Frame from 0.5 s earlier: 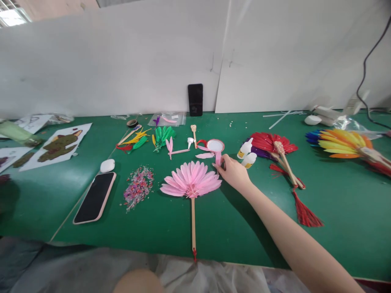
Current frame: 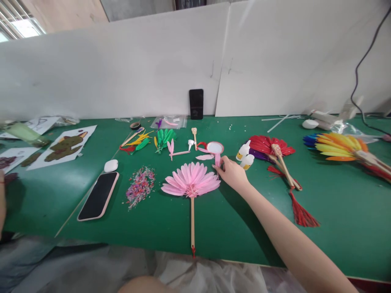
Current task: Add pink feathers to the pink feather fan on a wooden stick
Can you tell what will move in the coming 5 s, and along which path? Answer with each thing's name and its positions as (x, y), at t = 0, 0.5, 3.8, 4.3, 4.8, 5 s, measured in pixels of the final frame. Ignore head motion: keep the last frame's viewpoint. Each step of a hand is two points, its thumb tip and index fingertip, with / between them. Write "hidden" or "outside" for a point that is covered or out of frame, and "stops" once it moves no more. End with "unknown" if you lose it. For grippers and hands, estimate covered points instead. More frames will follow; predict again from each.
pink feather: (218, 160) (218, 160) (192, 147) (193, 148) (208, 148) (216, 153)
slim pink feather: hidden hidden hidden hidden (202, 151) (211, 158)

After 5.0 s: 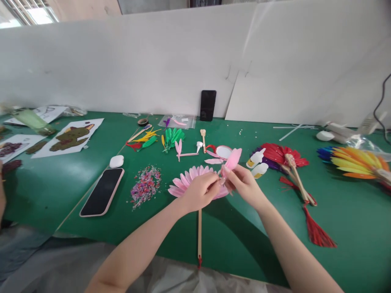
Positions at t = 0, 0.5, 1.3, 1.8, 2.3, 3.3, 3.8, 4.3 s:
pink feather: (233, 159) (220, 154) (221, 156) (239, 177) (234, 180) (228, 176) (222, 175) (221, 172)
slim pink feather: (229, 164) (237, 171) (228, 167) stops
left hand: (219, 181)/(213, 191) (214, 173)/(212, 182) (218, 175)/(212, 185) (216, 169)/(217, 177) (213, 170)/(214, 175) (214, 173)/(216, 173) (213, 170)/(215, 173) (212, 168)/(214, 170)
right hand: (226, 168)/(225, 177) (227, 171)/(231, 180) (249, 161)/(243, 160) (227, 172)/(234, 189) (226, 175)/(230, 192) (232, 166)/(228, 187) (229, 170)/(231, 189) (227, 170)/(230, 188)

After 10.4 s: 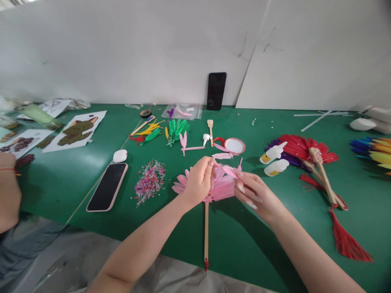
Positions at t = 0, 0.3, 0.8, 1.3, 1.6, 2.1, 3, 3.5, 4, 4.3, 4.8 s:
left hand: (213, 162)/(217, 170) (215, 162)/(219, 169) (213, 167)/(217, 169) (210, 166)/(215, 169) (213, 164)/(216, 168) (215, 162)/(214, 170) (211, 160)/(213, 169) (210, 159)/(211, 170) (185, 144)/(186, 155) (186, 145)/(186, 159) (158, 175)/(156, 174)
right hand: (236, 172)/(243, 192) (238, 171)/(242, 190) (241, 170)/(247, 191) (237, 175)/(244, 195) (234, 178)/(238, 192) (233, 183)/(237, 194) (231, 182)/(237, 196) (230, 182)/(233, 194) (233, 180)/(237, 193) (237, 177)/(239, 193) (235, 180)/(234, 181)

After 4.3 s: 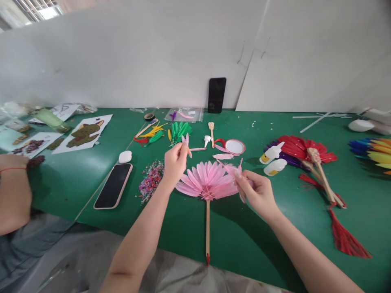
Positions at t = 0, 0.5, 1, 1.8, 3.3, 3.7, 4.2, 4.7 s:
pink feather: (231, 169) (235, 174) (232, 171) (197, 172) hidden hidden (190, 181) (190, 181)
left hand: (188, 145)/(188, 158) (162, 173)/(159, 173) (220, 165)/(222, 165) (196, 168)/(200, 161) (209, 181)/(208, 165) (209, 180)/(208, 165) (188, 161)/(191, 158) (187, 159)/(190, 159)
right hand: (235, 174)/(238, 190) (234, 177)/(234, 179) (239, 171)/(234, 169) (223, 173)/(221, 167) (218, 176)/(220, 153) (228, 163)/(231, 154) (207, 218)/(200, 193) (211, 216)/(201, 193)

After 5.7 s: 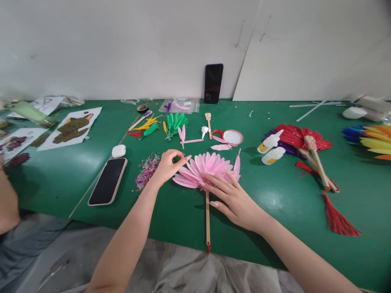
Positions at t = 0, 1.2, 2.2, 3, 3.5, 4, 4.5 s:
left hand: (188, 156)/(184, 161) (188, 173)/(187, 169) (188, 172)/(189, 169) (192, 168)/(193, 160) (193, 166)/(191, 167) (178, 161)/(174, 165) (183, 162)/(178, 164)

